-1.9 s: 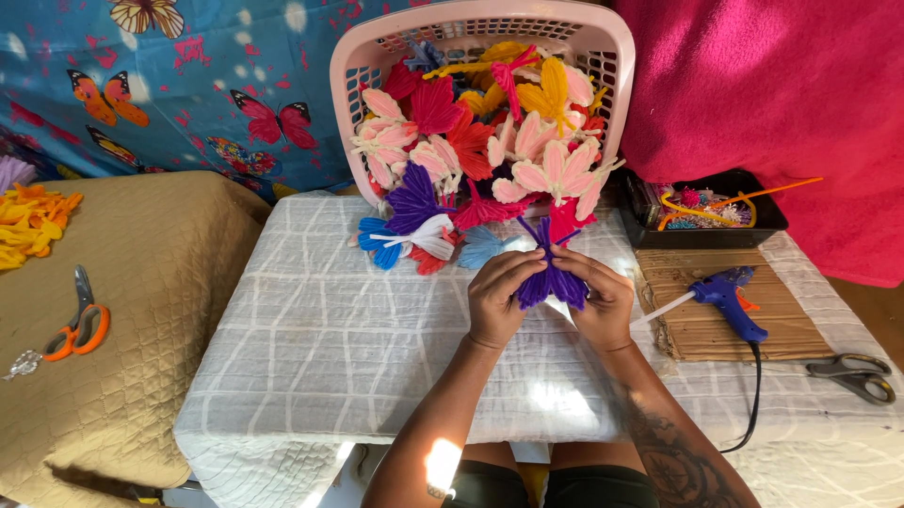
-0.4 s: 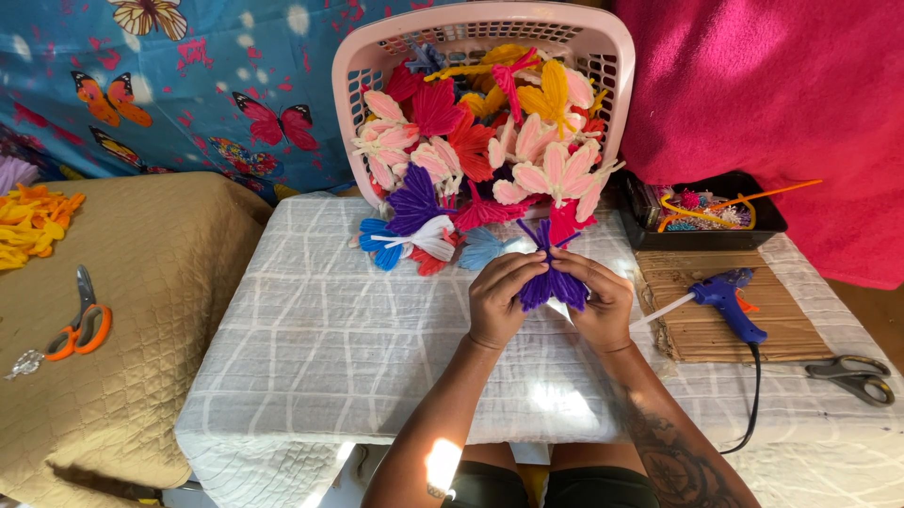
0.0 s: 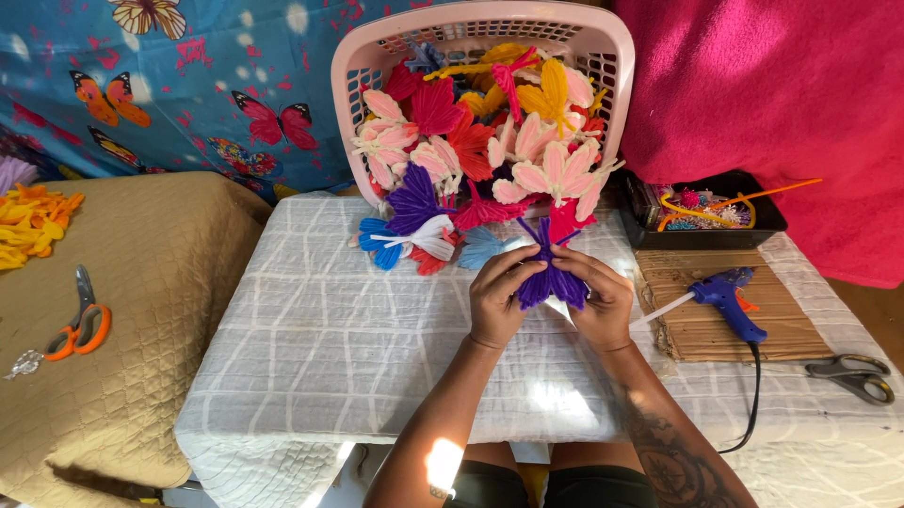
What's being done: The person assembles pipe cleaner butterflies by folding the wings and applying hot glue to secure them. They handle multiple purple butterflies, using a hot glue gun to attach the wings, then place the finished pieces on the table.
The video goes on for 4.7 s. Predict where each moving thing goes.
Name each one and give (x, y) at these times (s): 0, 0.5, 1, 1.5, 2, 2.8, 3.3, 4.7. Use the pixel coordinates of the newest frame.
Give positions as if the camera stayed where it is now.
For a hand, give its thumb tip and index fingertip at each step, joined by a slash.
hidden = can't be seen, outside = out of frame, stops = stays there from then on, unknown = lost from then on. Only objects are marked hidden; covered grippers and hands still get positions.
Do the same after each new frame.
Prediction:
purple pipe cleaner butterfly with antennae: (551, 278) (550, 279) (550, 279) (549, 277) (544, 270) (503, 258) (471, 257) (308, 248)
left hand: (531, 265)/(550, 261) (532, 266)/(550, 262) (533, 265)/(549, 261) (531, 265)/(549, 260) (501, 246)/(504, 227) (489, 239)/(503, 230) (444, 233)/(483, 229) (384, 207)/(359, 195)
right hand: (553, 272)/(552, 266) (550, 272)/(548, 266) (550, 272)/(548, 266) (551, 271)/(547, 264) (555, 260)/(553, 251) (564, 273)/(570, 230) (568, 266)/(572, 237) (545, 276)/(539, 260)

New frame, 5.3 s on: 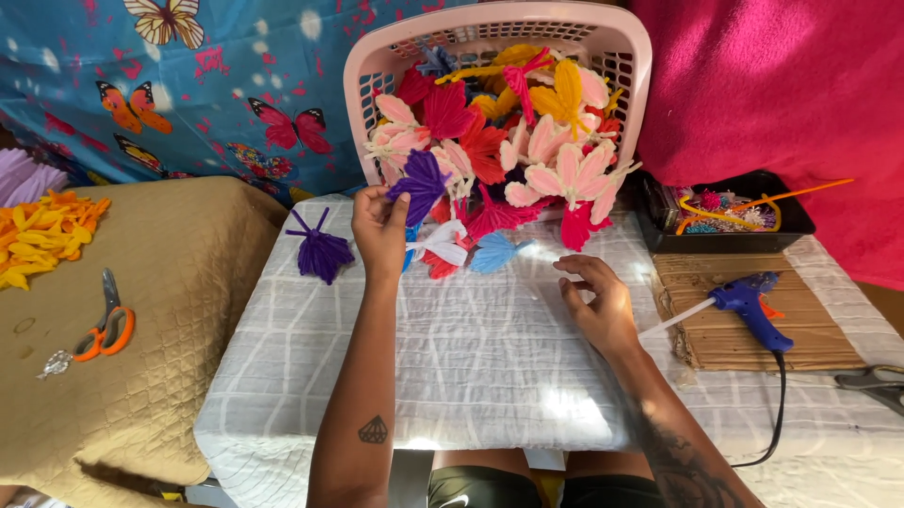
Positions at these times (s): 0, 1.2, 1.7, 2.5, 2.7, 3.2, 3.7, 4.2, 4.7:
purple pipe cleaner wing piece: (420, 185) (609, 253) (616, 250) (602, 270) (638, 247) (630, 265) (579, 313) stops
purple pipe cleaner wing piece: hidden hidden (513, 180) (541, 198) (584, 254) (534, 245) (532, 245) (534, 252) (540, 255)
blue hot glue gun: (747, 299) (747, 299) (747, 299) (747, 299) (747, 299) (747, 299) (747, 299) (747, 301) (863, 296)
magenta pipe cleaner wing piece: (499, 216) (499, 216) (499, 216) (488, 306) (445, 286) stops
left hand: (407, 198)/(391, 192) (504, 201)/(497, 198) (502, 183)/(497, 188) (528, 219)/(525, 218) (556, 271)/(562, 252) (538, 257)/(538, 259) (534, 258)/(530, 248) (533, 264)/(525, 249) (539, 264)/(527, 254)
right hand: (564, 281)/(556, 265) (624, 255)/(626, 262) (627, 251)/(629, 258) (607, 272)/(600, 255) (618, 264)/(613, 253) (637, 259)/(633, 247) (753, 309)/(811, 280) (739, 324)/(775, 316) (805, 307)/(812, 293)

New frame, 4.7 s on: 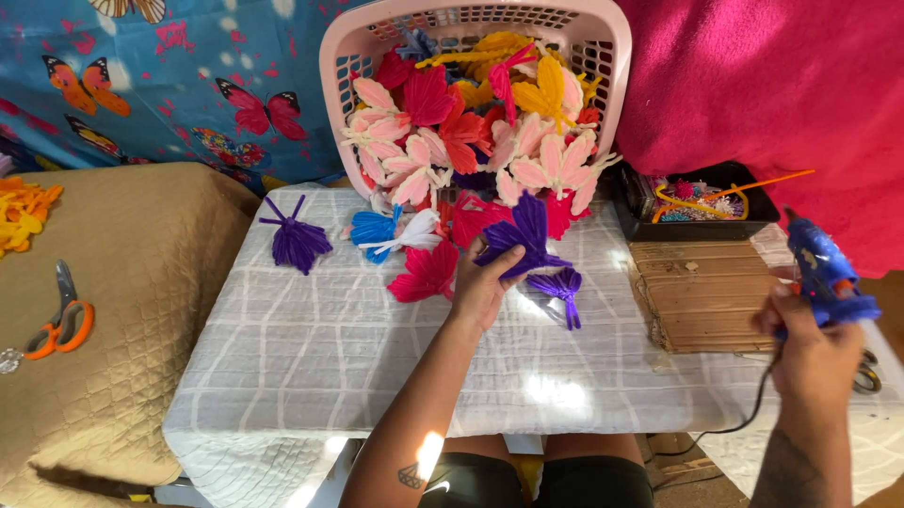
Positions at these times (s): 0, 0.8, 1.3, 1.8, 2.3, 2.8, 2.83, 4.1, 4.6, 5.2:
purple pipe cleaner wing piece: (520, 240) (569, 267) (555, 280) (536, 271) (535, 271) stops
blue hot glue gun: (823, 274) (654, 235) (621, 247) (656, 265) (632, 281) (627, 281) stops
left hand: (519, 249)/(507, 239) (572, 287)/(560, 261) (554, 279)/(559, 276) (543, 253)/(538, 259) (545, 258)/(538, 257) (543, 258)/(538, 256) (543, 258)/(538, 256) (537, 257)/(532, 255) stops
right hand: (770, 286)/(776, 274) (596, 256)/(616, 245) (573, 270)/(592, 255) (642, 270)/(618, 279) (639, 286)/(609, 306) (631, 280)/(604, 309) (631, 280)/(604, 310) (626, 287)/(608, 315) stops

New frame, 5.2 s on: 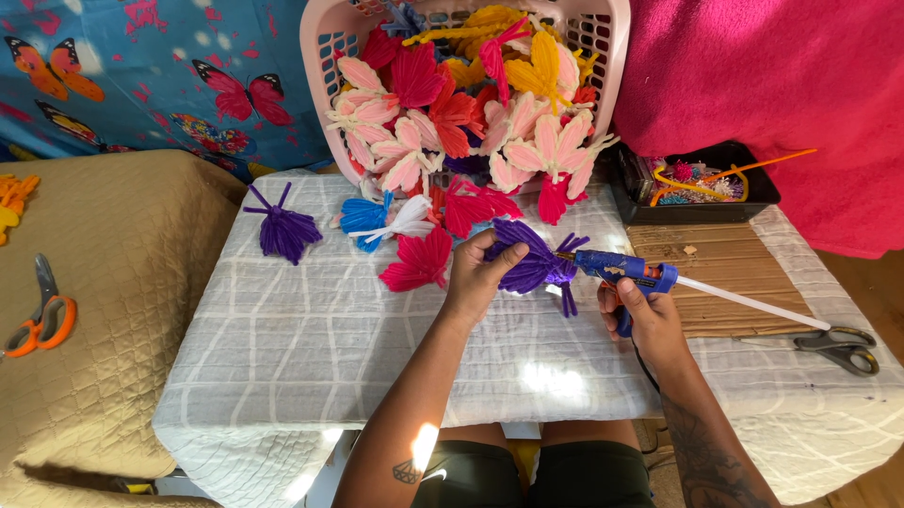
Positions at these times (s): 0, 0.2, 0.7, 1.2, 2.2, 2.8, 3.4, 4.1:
purple pipe cleaner wing piece: (561, 278) (561, 278) (561, 278) (561, 278) (561, 278) (548, 271) (585, 217) (567, 225)
purple pipe cleaner wing piece: (524, 257) (524, 256) (522, 255) (520, 255) (494, 240) (493, 242) (499, 242) (507, 248)
blue hot glue gun: (621, 271) (622, 270) (621, 271) (622, 271) (735, 270) stops
left hand: (528, 240)/(524, 241) (527, 241)/(523, 240) (525, 240)/(520, 238) (524, 239)/(518, 238) (489, 226)/(487, 222) (502, 224)/(496, 222) (509, 231)/(502, 231) (522, 237)/(515, 235)
right hand: (625, 276)/(608, 306) (625, 276)/(608, 307) (625, 278)/(609, 309) (623, 276)/(609, 308) (706, 280)/(753, 277) (553, 262)/(571, 229) (563, 239)/(574, 228) (550, 246)/(555, 242)

